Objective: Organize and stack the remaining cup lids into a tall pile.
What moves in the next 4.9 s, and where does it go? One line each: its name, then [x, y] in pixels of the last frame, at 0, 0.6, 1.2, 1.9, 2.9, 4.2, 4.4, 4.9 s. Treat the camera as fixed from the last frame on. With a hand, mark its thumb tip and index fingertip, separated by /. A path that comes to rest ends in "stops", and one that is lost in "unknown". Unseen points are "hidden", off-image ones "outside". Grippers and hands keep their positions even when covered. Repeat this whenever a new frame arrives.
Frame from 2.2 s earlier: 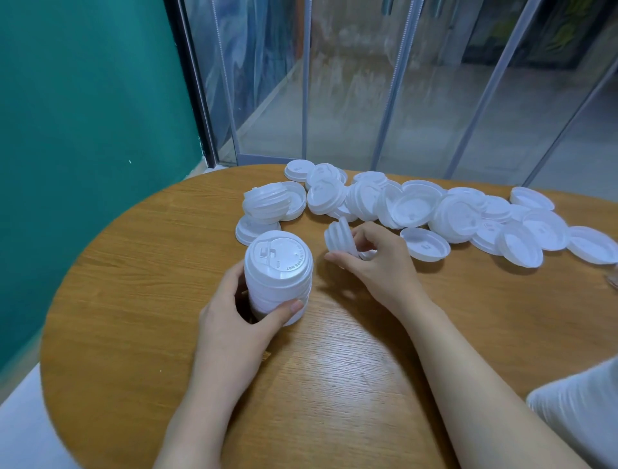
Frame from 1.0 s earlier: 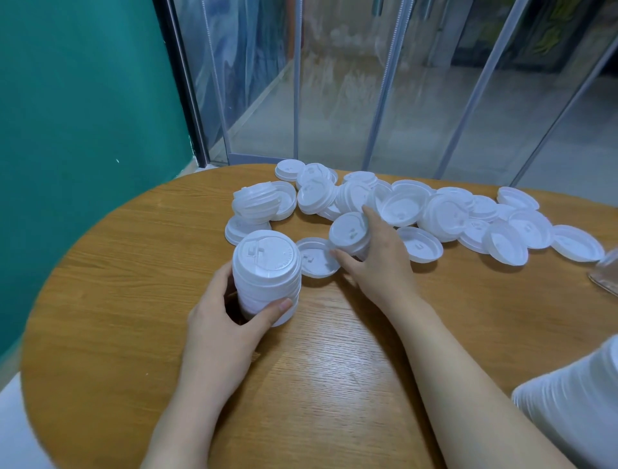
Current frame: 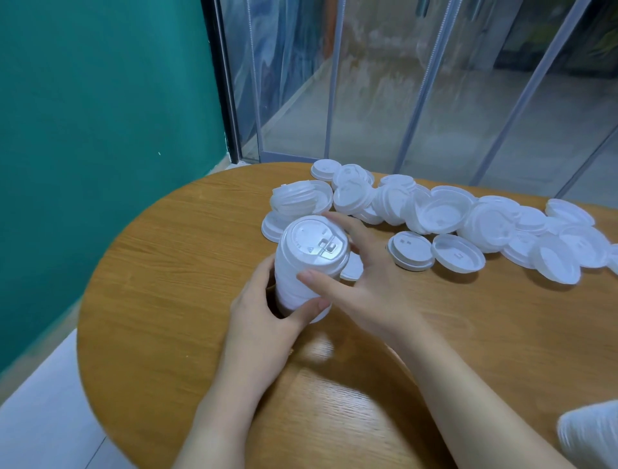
stack of white cup lids: [304, 280] [306, 277] [307, 273] [306, 274] [314, 280] [326, 284] [330, 280] [347, 274]
white plastic cup lid: [351, 268] [351, 268] [357, 259] [368, 253] [346, 234] [331, 256] [335, 254] [350, 252]
white plastic cup lid: [411, 250] [411, 250] [411, 250] [411, 250] [411, 250] [411, 250] [411, 250] [423, 247]
left hand: [328, 301]/[297, 251] [323, 303]/[300, 256] [327, 307]/[298, 259] [324, 308]/[299, 260] [337, 308]/[309, 260] [348, 315]/[320, 263] [353, 311]/[325, 259] [362, 310]/[341, 264]
right hand: [301, 276]/[320, 221] [296, 283]/[312, 228] [359, 275]/[355, 238] [361, 262]/[379, 224] [343, 260]/[362, 214] [331, 284]/[340, 235] [329, 284]/[340, 231] [403, 259]/[419, 239]

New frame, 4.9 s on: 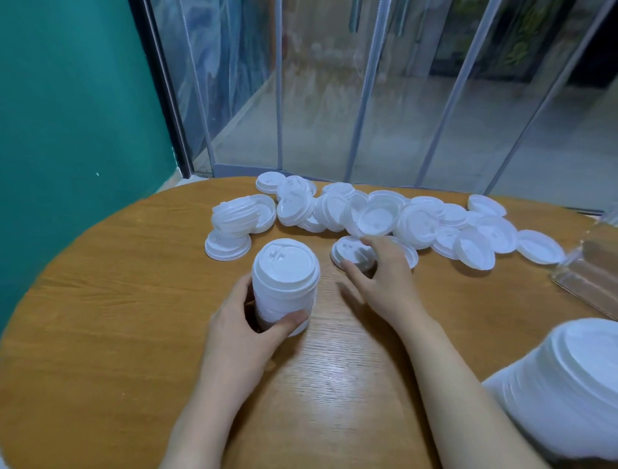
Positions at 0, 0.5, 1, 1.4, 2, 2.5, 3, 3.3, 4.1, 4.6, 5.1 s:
white plastic cup lid: [352, 253] [345, 264] [351, 254] [309, 251] [292, 266] stops
white plastic cup lid: [406, 253] [406, 253] [406, 253] [406, 253] [406, 253] [406, 253] [393, 254] [379, 258] [351, 266] [348, 272] [352, 254]
left hand: [302, 320]/[278, 278] [301, 324]/[280, 281] [300, 326]/[277, 280] [310, 327]/[285, 281] [315, 325]/[289, 284] [315, 324]/[288, 280] [307, 330]/[284, 284] [306, 332]/[285, 286] [307, 330]/[284, 283] [307, 329]/[284, 282] [307, 331]/[287, 287]
right hand: [342, 264]/[357, 244] [341, 274]/[352, 265] [337, 265]/[358, 251] [302, 276]/[317, 233] [286, 295]/[297, 248] [289, 300]/[303, 249] [365, 276]/[385, 262] [377, 277]/[371, 274] [367, 253]/[363, 237] [340, 278]/[367, 252] [338, 272]/[363, 238]

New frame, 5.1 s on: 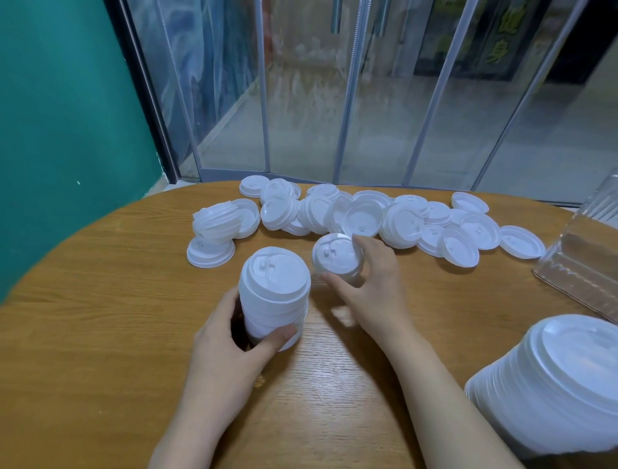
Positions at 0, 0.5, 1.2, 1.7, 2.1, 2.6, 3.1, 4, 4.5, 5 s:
stack of white cup lids: [274, 297] [270, 303] [274, 297] [212, 299] [193, 301] [195, 299] [197, 299] [191, 299] [179, 298] [191, 300]
white plastic cup lid: [338, 256] [294, 255] [275, 272] [206, 272] [185, 276] [186, 276] [189, 276] hidden hidden hidden
white plastic cup lid: [216, 215] [216, 215] [216, 215] [216, 215] [216, 215] [218, 218] [217, 200] [196, 273] [192, 274] [203, 273]
left hand: [292, 337]/[269, 293] [298, 335]/[270, 286] [297, 333]/[268, 284] [240, 330]/[207, 286] [221, 339]/[180, 286] [221, 341]/[182, 281] [223, 336]/[183, 284] [218, 332]/[180, 284] [209, 326]/[153, 267] [212, 322]/[171, 275]
right hand: [323, 275]/[347, 240] [291, 284]/[320, 224] [268, 303]/[281, 246] [208, 310]/[223, 239] [193, 208]/[218, 181] [196, 223]/[213, 203] [205, 215]/[217, 182] [186, 307]/[180, 266] [179, 297]/[176, 264] [202, 217]/[209, 200]

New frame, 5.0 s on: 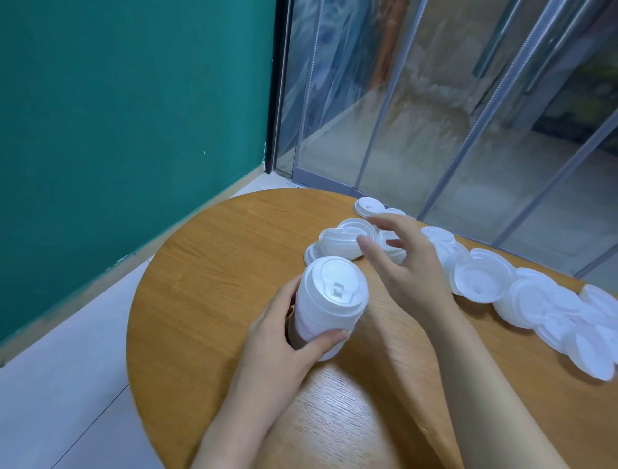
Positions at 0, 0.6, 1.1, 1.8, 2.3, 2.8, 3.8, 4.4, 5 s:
white plastic cup lid: [342, 240] [341, 240] [368, 228] [344, 281] [338, 283] [338, 281] [340, 286] stops
white plastic cup lid: hidden hidden [341, 243] [341, 243] [341, 243] [341, 243] [364, 246] [401, 278] [394, 293]
white plastic cup lid: hidden hidden hidden hidden hidden hidden [360, 255] [383, 306] [383, 306]
left hand: [341, 336]/[318, 279] [343, 346]/[320, 281] [344, 343]/[320, 280] [351, 335]/[318, 276] [341, 341]/[322, 281] [345, 340]/[313, 266] [363, 349]/[323, 267] [363, 351]/[324, 268] [360, 347]/[323, 269]
right hand: [359, 237]/[363, 222] [332, 247]/[350, 232] [355, 251]/[384, 214] [334, 316]/[345, 266] [327, 316]/[341, 267] [349, 300]/[350, 261] [356, 260]/[360, 252] [405, 293]/[407, 298] [399, 301]/[408, 270]

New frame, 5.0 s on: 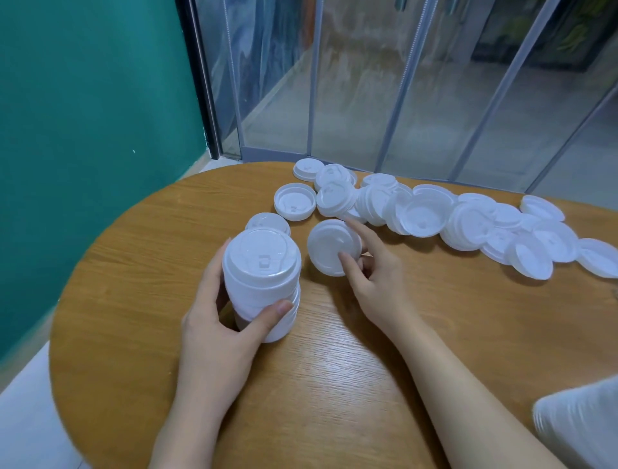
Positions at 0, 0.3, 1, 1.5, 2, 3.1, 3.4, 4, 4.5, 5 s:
white plastic cup lid: [334, 248] [335, 252] [337, 235] [261, 242] [258, 254] [264, 253] [265, 254] [264, 252] hidden hidden
white plastic cup lid: [317, 263] [317, 263] [317, 263] [317, 263] [317, 263] [342, 253] [343, 266] [354, 244] [276, 238] [266, 253]
right hand: [344, 254]/[347, 221] [339, 252]/[345, 226] [320, 253]/[343, 216] [251, 266]/[264, 240] [249, 280]/[266, 256] [352, 261]/[352, 239] [357, 267]/[356, 260] [336, 257]/[358, 232] [266, 262]/[282, 219] [253, 287]/[267, 233]

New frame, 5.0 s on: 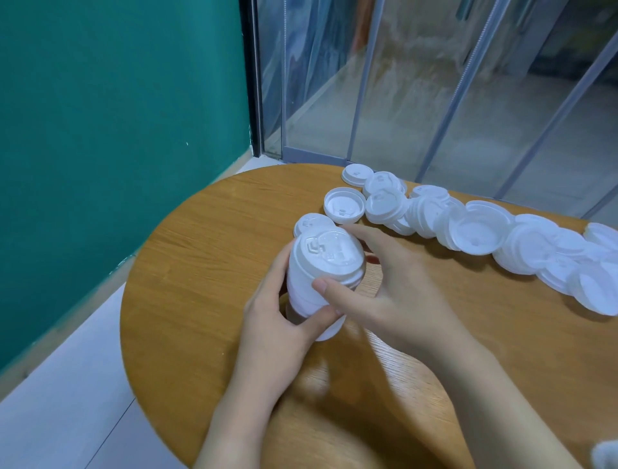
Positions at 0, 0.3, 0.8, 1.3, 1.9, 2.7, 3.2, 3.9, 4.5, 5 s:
stack of white cup lids: [322, 283] [322, 281] [295, 282] [294, 280] [295, 284] [296, 280] [301, 279] stops
white plastic cup lid: [330, 253] [327, 252] [295, 256] [295, 253] [291, 256] hidden hidden hidden hidden hidden
white plastic cup lid: [313, 224] [313, 224] [317, 228] [315, 227] [321, 211] [299, 247] [306, 247] stops
white plastic cup lid: [345, 205] [345, 205] [345, 205] [345, 205] [345, 205] [345, 205] [342, 199] [348, 219] [376, 244] [364, 254]
left hand: [345, 307]/[306, 242] [349, 305]/[308, 241] [318, 314]/[283, 248] [317, 314]/[283, 248] [320, 312]/[287, 247] [322, 310]/[284, 245] [325, 313]/[287, 244] [327, 314]/[292, 244] stops
right hand: [316, 284]/[331, 234] [322, 287]/[339, 213] [308, 248]/[326, 219] [304, 241]/[326, 223] [316, 245]/[331, 193] [298, 304]/[309, 218] [341, 217]/[336, 194] [353, 236]/[344, 228] [394, 235]/[392, 223] [353, 278]/[374, 242]

